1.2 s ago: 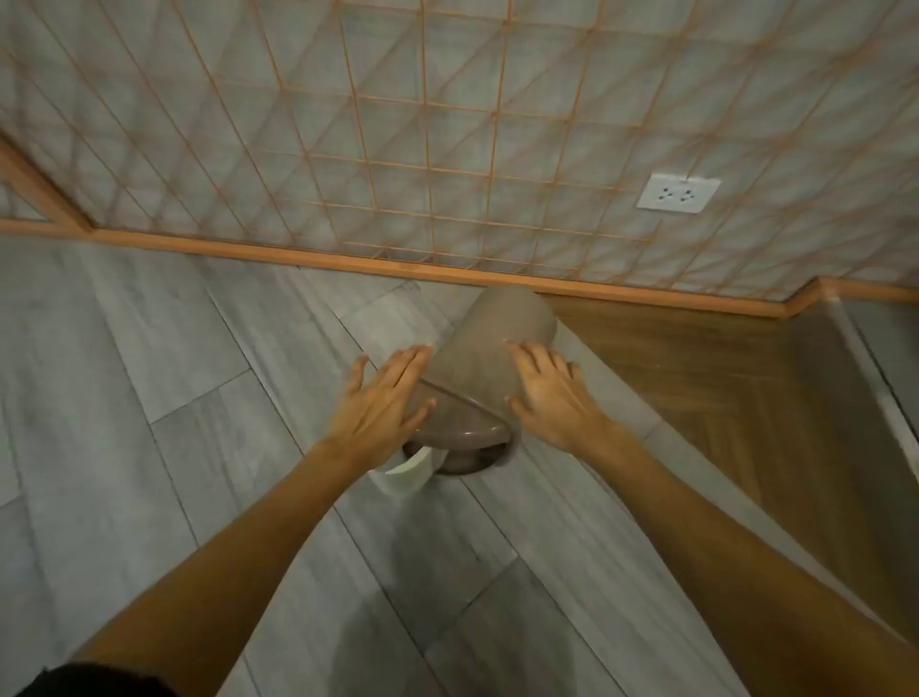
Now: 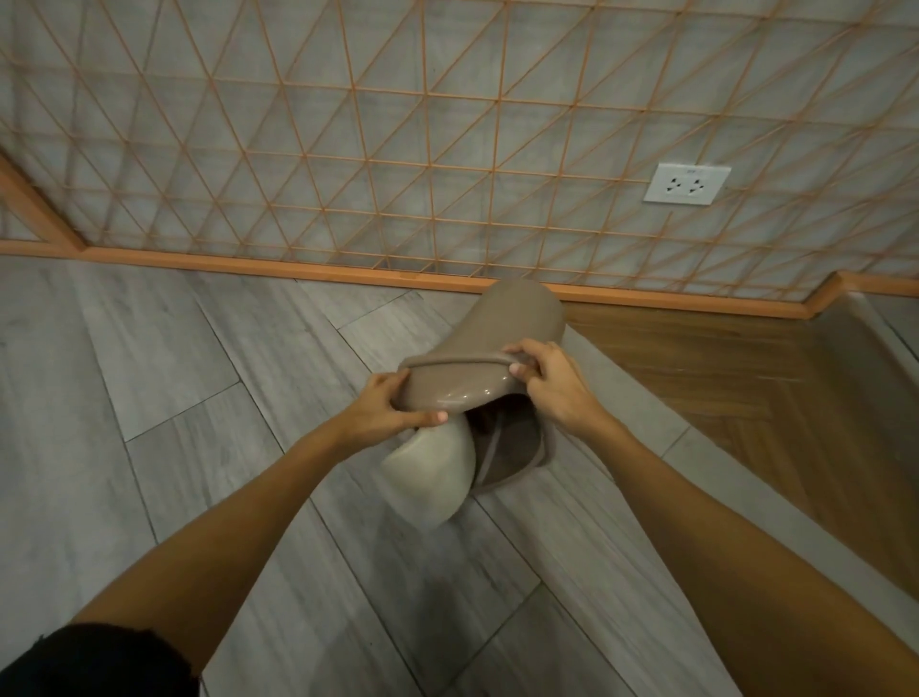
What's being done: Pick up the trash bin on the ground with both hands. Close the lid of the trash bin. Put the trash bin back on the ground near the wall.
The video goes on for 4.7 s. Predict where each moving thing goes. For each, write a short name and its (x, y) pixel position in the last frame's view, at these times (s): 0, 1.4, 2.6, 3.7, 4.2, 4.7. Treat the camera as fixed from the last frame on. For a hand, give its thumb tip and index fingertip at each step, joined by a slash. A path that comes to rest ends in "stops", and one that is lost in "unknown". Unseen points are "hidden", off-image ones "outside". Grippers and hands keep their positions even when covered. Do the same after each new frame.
taupe trash bin with white swing lid: (477, 391) (496, 344) (504, 337) (516, 333) (515, 285) (512, 261)
left hand: (444, 414)/(414, 369) (484, 258)/(437, 266) (432, 297)/(433, 318) (519, 370)/(442, 294) (516, 308)/(461, 241) (504, 273)/(460, 216)
right hand: (514, 365)/(502, 349) (581, 311)/(579, 274) (591, 300)/(578, 294) (560, 371)/(599, 286) (552, 313)/(576, 247) (540, 278)/(573, 223)

